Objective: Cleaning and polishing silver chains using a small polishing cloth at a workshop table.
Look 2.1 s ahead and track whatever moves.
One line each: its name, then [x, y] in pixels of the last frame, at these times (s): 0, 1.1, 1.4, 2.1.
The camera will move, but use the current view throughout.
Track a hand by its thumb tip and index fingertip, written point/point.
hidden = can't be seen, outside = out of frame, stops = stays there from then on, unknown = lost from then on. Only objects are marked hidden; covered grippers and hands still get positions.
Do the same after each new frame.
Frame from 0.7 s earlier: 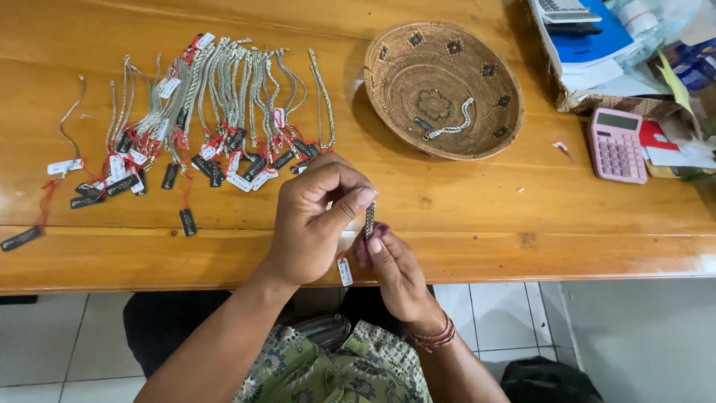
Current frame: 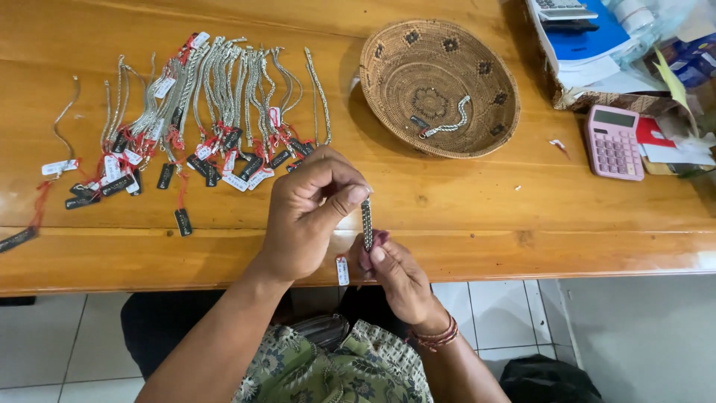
silver chain with white tag: [367, 224] [376, 220] [363, 222] [337, 205]
small maroon polishing cloth: [370, 251] [378, 228] [366, 255] [339, 244]
left hand: [364, 183]/[370, 192] [376, 196]/[380, 209] [358, 179]/[360, 190] [325, 149]/[332, 159]
right hand: [375, 247]/[364, 270] [381, 227]/[371, 244] [367, 250]/[357, 270] [346, 240]/[340, 261]

